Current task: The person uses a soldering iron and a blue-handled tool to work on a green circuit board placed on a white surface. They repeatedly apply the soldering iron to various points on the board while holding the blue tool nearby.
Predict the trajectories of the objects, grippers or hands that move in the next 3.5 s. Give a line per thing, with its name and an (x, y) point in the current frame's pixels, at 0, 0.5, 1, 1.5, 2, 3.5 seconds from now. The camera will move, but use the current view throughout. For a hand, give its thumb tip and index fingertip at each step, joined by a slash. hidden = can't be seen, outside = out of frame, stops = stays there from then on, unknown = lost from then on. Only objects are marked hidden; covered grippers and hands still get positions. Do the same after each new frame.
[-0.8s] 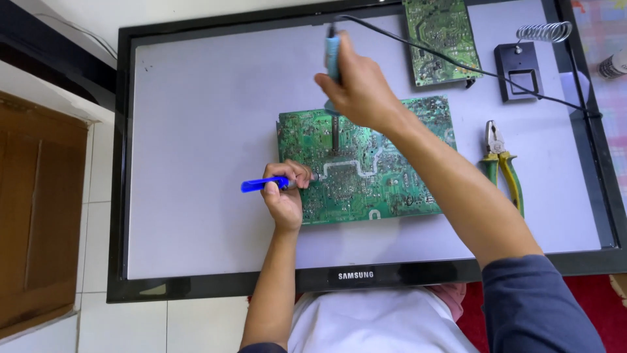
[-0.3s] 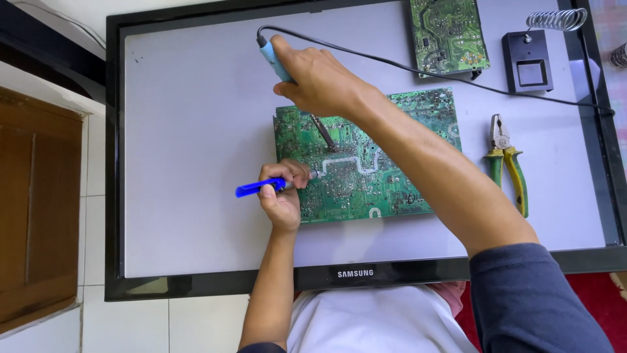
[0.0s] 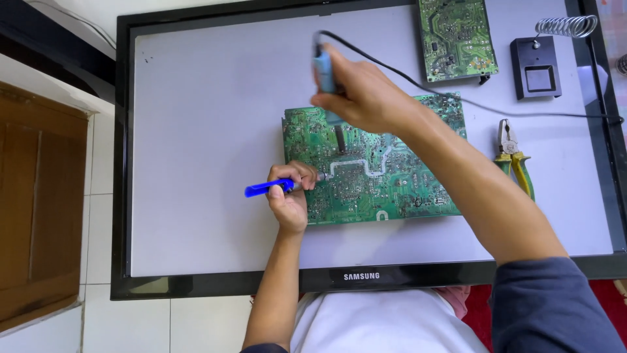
light blue soldering iron: (331, 101) (401, 94) (391, 90) (387, 90) (412, 129) (416, 134)
blue desoldering pump: (285, 184) (286, 185) (286, 184) (287, 183) (286, 160) (310, 162)
left hand: (275, 185)/(298, 182) (276, 184)/(297, 183) (276, 183)/(298, 183) (279, 183)/(299, 181) (273, 151)/(297, 157) (281, 163)/(322, 170)
right hand: (314, 103)/(324, 85) (405, 68)/(417, 64) (385, 64)/(400, 61) (379, 74)/(393, 63) (419, 122)/(436, 114) (429, 119)/(446, 118)

